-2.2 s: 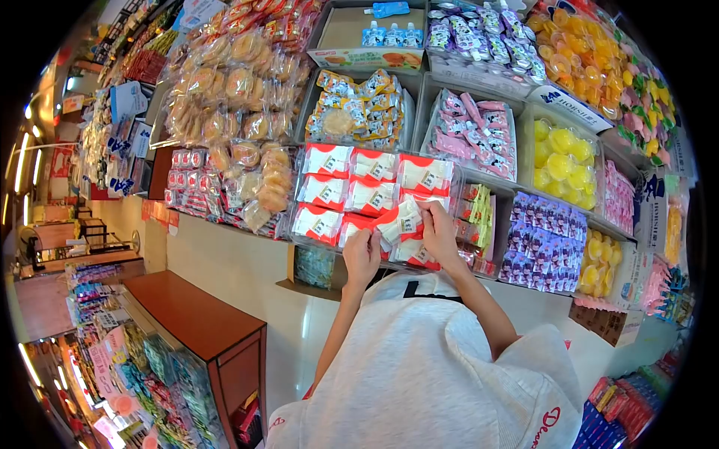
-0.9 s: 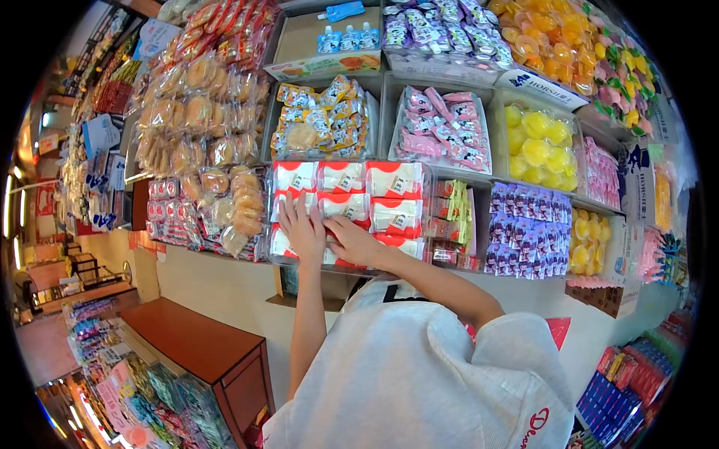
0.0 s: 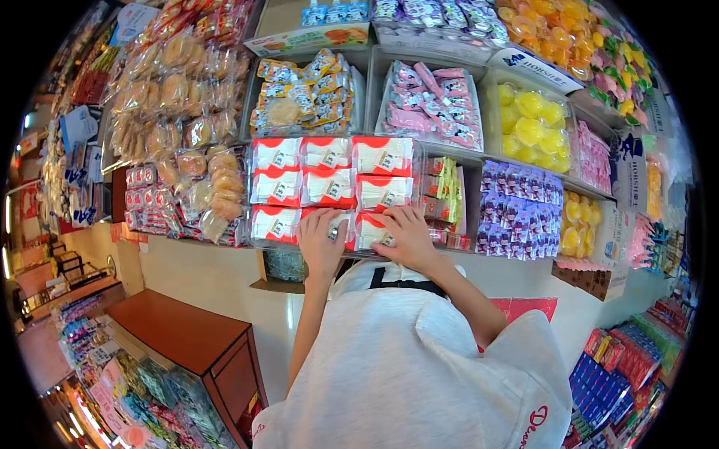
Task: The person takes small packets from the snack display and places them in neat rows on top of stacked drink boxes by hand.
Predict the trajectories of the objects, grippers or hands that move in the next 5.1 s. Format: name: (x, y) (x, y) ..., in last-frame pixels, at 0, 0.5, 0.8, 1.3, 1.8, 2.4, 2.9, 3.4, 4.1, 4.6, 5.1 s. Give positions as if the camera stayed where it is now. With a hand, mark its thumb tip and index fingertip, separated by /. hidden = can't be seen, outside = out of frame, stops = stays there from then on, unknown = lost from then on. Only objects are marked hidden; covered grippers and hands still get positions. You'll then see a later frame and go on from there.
red and white snack packet: (376, 231) (377, 229) (376, 230) (370, 226) (365, 230) (356, 233) (351, 255) (379, 313) (392, 372) (357, 388) (377, 417)
left hand: (344, 223)/(337, 212) (344, 226)/(346, 215) (358, 230)/(356, 219) (352, 226)/(347, 224) (341, 227)/(343, 229) (323, 239)/(334, 240) (321, 272)/(332, 265) (360, 340)/(370, 331) (391, 397)/(398, 380) (363, 409)/(370, 394) (388, 437)/(393, 424)
right hand: (377, 247)/(377, 217) (373, 238)/(381, 213) (380, 231)/(386, 218) (379, 230)/(386, 211) (380, 221)/(386, 205) (373, 218)/(379, 228) (362, 243)/(370, 250) (381, 313)/(389, 313) (384, 387)/(389, 383) (337, 400)/(349, 395) (368, 423)/(373, 417)

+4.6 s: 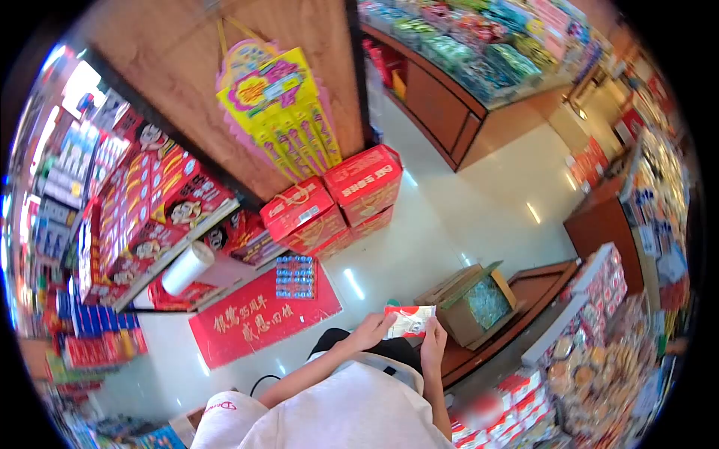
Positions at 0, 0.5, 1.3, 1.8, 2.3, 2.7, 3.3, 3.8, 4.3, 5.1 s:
red and white snack packet: (409, 321) (353, 289) (166, 183) (168, 182) (169, 182) (168, 182) (169, 177) (169, 175) (166, 176) (163, 176)
left hand: (394, 316)/(391, 322) (330, 284)/(335, 297) (148, 189)/(149, 193) (148, 190)/(148, 195) (152, 189)/(150, 190) (150, 189)/(150, 192) (160, 192)/(151, 190) (157, 190)/(152, 191) (155, 190)/(151, 192) (146, 190)/(145, 196)
right hand: (431, 317)/(420, 325) (365, 285)/(364, 293) (163, 190)/(168, 173) (167, 172)/(180, 174) (163, 169)/(179, 171) (168, 171)/(176, 173) (171, 167)/(178, 167) (172, 164)/(179, 160) (169, 167)/(175, 167) (168, 163)/(176, 168)

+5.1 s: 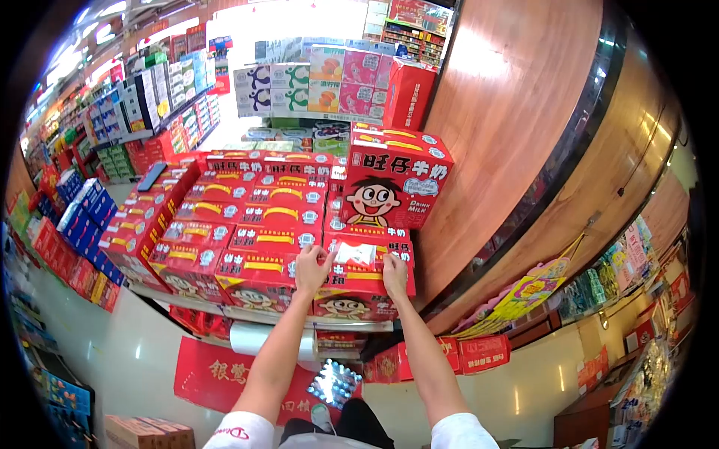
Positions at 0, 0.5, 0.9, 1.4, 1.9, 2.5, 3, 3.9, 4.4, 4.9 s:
left hand: (333, 255)/(323, 259) (365, 378)/(359, 370) (383, 413)/(381, 403) (372, 431)/(374, 414) outside outside outside outside outside outside
right hand: (386, 255)/(384, 264) (385, 400)/(385, 395) (412, 412)/(423, 403) (363, 427)/(370, 411) outside outside outside outside outside outside

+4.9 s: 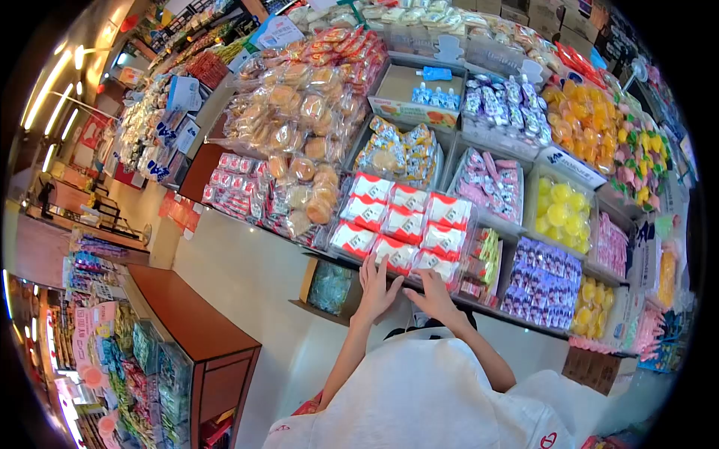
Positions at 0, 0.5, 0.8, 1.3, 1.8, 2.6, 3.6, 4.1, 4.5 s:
red and white snack packet: (436, 268) (436, 268) (436, 268) (434, 266) (430, 267) (401, 390) outside outside outside
left hand: (400, 280)/(386, 255) (402, 268)/(384, 243) (401, 264)/(381, 242) (404, 267)/(396, 254) (427, 293)/(413, 273) (395, 417)/(394, 405) outside outside outside
right hand: (405, 293)/(416, 271) (405, 274)/(406, 261) (405, 271)/(406, 257) (408, 267)/(406, 260) (419, 268)/(418, 250) (419, 399)/(398, 396) outside outside outside

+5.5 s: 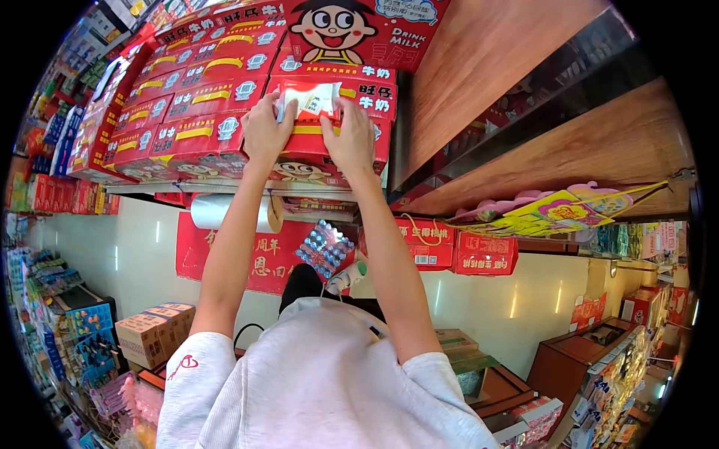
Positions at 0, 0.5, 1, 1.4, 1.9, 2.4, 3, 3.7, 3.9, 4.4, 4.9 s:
left hand: (295, 104)/(278, 97) (291, 112)/(273, 103) (295, 116)/(274, 100) (299, 117)/(276, 98) (298, 115)/(276, 97) (299, 114)/(277, 100) (301, 115)/(278, 101) (304, 116)/(266, 95) (273, 137)/(251, 121) (316, 365)/(322, 350) (339, 364)/(351, 348)
right hand: (324, 121)/(339, 101) (315, 134)/(335, 105) (315, 124)/(334, 99) (316, 123)/(335, 99) (316, 119)/(336, 98) (319, 119)/(337, 98) (318, 121)/(336, 97) (334, 158)/(346, 143) (320, 273)/(323, 268) (339, 337)/(341, 333) (353, 358)/(354, 352)

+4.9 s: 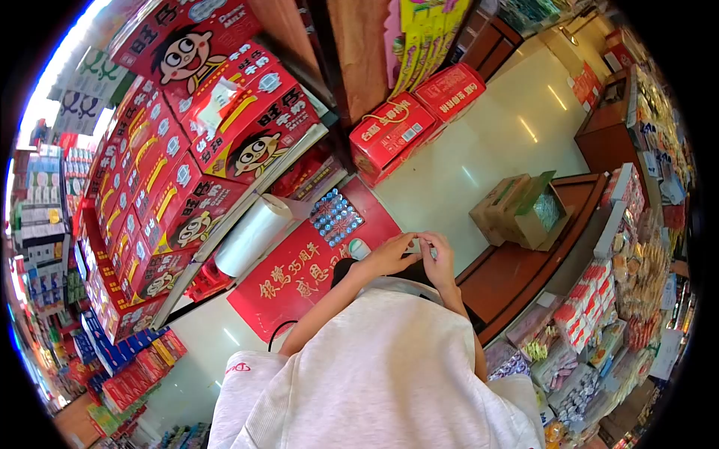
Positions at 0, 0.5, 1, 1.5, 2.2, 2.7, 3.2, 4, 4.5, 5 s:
left hand: (419, 257)/(418, 238) (485, 262)/(488, 248) (547, 281)/(547, 270) (558, 293)/(558, 286) (582, 313)/(587, 312) (581, 314)/(586, 314) (581, 313)/(588, 311) (585, 308)/(595, 305) (587, 304)/(594, 300) (588, 309)/(587, 308)
right hand: (424, 241)/(420, 235) (487, 263)/(483, 259) (542, 277)/(540, 273) (577, 311)/(580, 308) (574, 314)/(577, 325) (579, 317)/(579, 327) (579, 317)/(576, 325) (580, 316)/(575, 324) (578, 315)/(573, 324) (579, 324)/(577, 332)

